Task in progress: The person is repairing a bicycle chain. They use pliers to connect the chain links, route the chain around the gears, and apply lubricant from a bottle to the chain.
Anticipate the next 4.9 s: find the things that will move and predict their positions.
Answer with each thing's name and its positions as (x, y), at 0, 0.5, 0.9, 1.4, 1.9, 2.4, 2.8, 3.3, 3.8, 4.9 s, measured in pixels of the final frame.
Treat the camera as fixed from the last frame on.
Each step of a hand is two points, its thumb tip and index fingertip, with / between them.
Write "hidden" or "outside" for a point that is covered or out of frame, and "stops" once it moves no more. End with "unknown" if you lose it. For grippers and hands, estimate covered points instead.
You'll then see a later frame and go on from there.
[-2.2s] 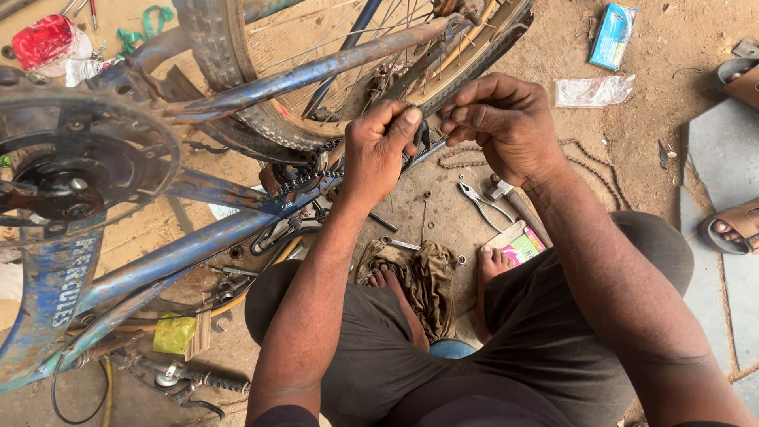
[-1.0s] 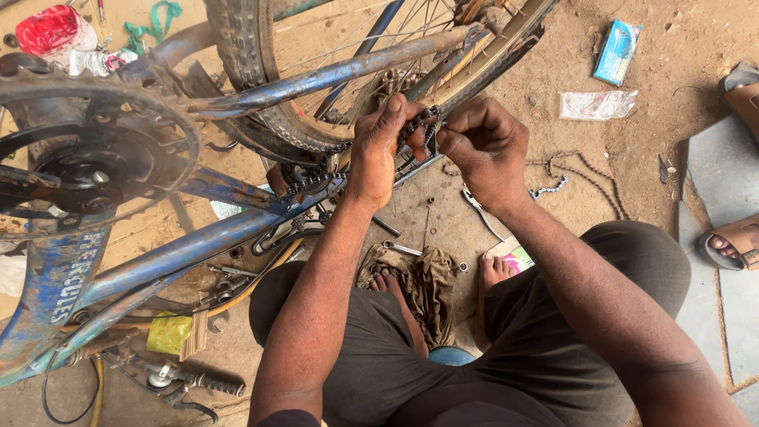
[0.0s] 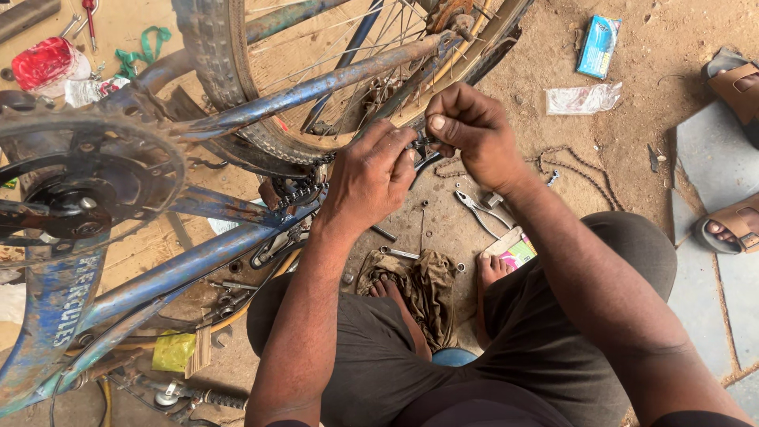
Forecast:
metal pliers: (478, 211) (478, 211) (478, 211) (478, 211) (478, 211) (478, 211) (478, 211) (478, 211) (461, 200) (432, 191)
left hand: (408, 152)/(411, 135) (416, 150)/(417, 142) (417, 150)/(420, 142) (405, 132)/(410, 112) (405, 132)/(415, 112) (409, 132)/(416, 112) (410, 134)/(417, 113) (402, 128)/(405, 113) (396, 130)/(402, 114) (400, 136)/(408, 121)
right hand: (434, 118)/(437, 123) (437, 123)/(442, 125) (434, 124)/(436, 123) (430, 141)/(426, 136) (425, 136)/(423, 130) (427, 130)/(428, 128) (424, 129)/(431, 124) (434, 149)/(430, 139) (468, 216)/(471, 207) (463, 253)/(430, 202)

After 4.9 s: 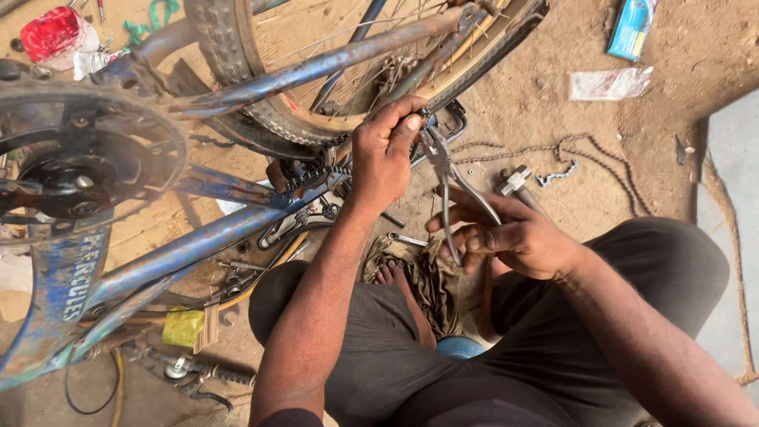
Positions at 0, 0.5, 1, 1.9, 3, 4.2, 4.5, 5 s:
black bicycle chain: (318, 174) (330, 171) (329, 171) (433, 104) (431, 107) (335, 11) (363, 39) (341, 12)
metal pliers: (448, 178) (463, 169) (457, 168) (484, 145) stops
bicycle crankset with chainring and pedals: (69, 178) (69, 178) (69, 178) (69, 178) (69, 178) (96, 155) (118, 139) (93, 156)
left hand: (415, 118)/(424, 101) (430, 125)/(439, 112) (427, 122)/(438, 107) (368, 143)/(364, 121) (148, 24)/outside (122, 93)/(79, 88) (65, 82)/(36, 90) (115, 91)/(74, 89)
right hand: (476, 243)/(443, 189) (497, 232)/(456, 180) (481, 224)/(454, 179) (493, 92)/(499, 77) outside outside outside outside

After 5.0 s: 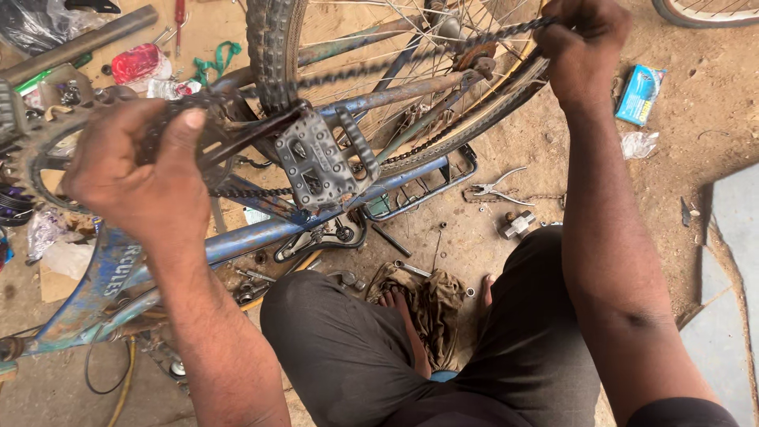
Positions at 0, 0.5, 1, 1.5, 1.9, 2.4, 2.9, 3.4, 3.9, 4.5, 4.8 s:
black bicycle chain: (368, 70) (347, 68) (343, 62) (340, 64) (365, 61) (324, 62) (269, 74) (284, 78) (308, 81) (301, 65) (282, 60)
bicycle crankset with chainring and pedals: (166, 160) (164, 159) (167, 158) (170, 155) (176, 143) (161, 142) (146, 152) (166, 151) (162, 152) (149, 152) (152, 148)
left hand: (190, 115)/(165, 111) (175, 106)/(142, 104) (177, 96)/(142, 104) (176, 94)/(146, 101) (148, 98)/(111, 101) (70, 109)/(28, 96) (31, 133)/(11, 117) (76, 196)/(39, 190) (121, 200)/(108, 204) (160, 206)/(146, 214) (184, 199)/(179, 214)
right hand: (548, 29)/(548, 27) (504, 26)/(499, 9) (515, 26)/(514, 23) (508, 50)/(513, 46) (502, 48)/(506, 47) (502, 56)/(500, 50) (504, 57)/(504, 51) (505, 50)/(503, 49) (506, 54)/(506, 49) (502, 65)/(497, 55) (504, 57)/(505, 49)

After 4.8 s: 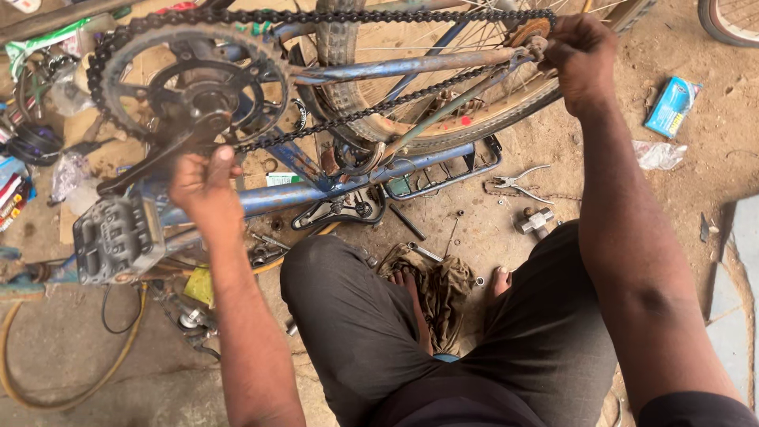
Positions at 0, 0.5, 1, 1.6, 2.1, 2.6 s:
black bicycle chain: (344, 17) (338, 120) (370, 110) (358, 115) stops
bicycle rear wheel: (486, 26) (486, 26) (486, 26) (486, 26) (482, 52) (478, 50)
left hand: (224, 148)/(218, 163) (230, 148)/(228, 163) (310, 149)/(296, 142) (192, 205)/(136, 194) (230, 203)/(182, 196) (288, 192)/(240, 184)

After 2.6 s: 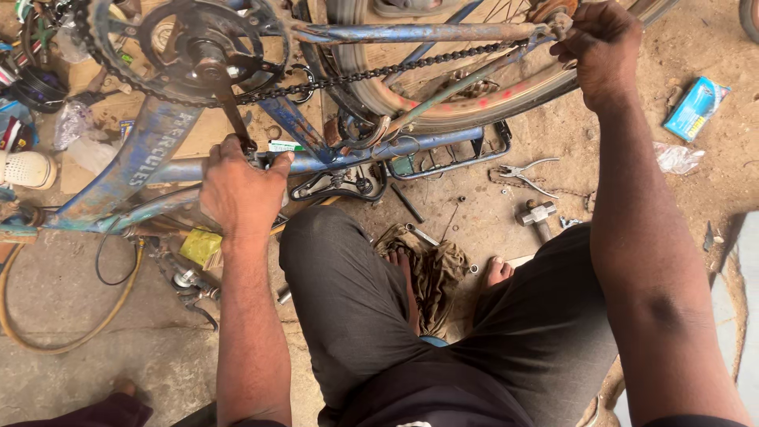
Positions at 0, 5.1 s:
bicycle crankset with chainring and pedals: (202, 50) (249, 97)
bicycle rear wheel: (498, 24) (366, 90)
right hand: (573, 37)/(572, 27) (527, 206)/(521, 194)

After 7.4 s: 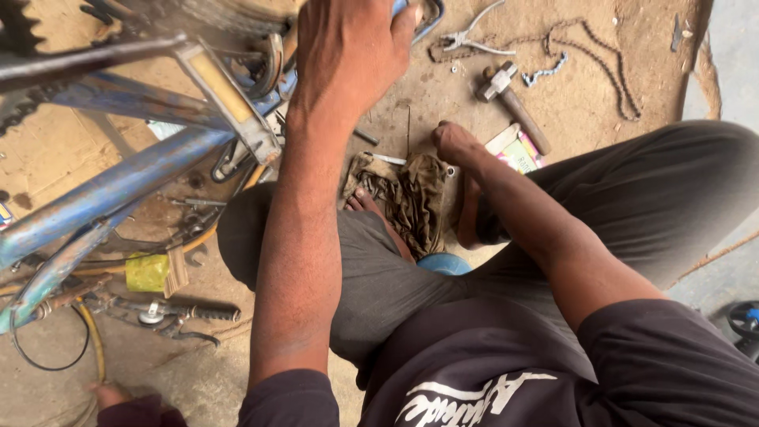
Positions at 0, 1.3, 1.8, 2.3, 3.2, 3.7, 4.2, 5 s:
metal pliers: (470, 39) outside (532, 81) outside outside outside outside outside
left hand: (413, 13)/outside outside outside outside outside outside outside outside
right hand: (442, 138)/(432, 144) outside (501, 73)/(486, 48) (546, 22)/outside (539, 27)/outside (552, 19)/outside (546, 22)/outside (508, 10)/(445, 17)

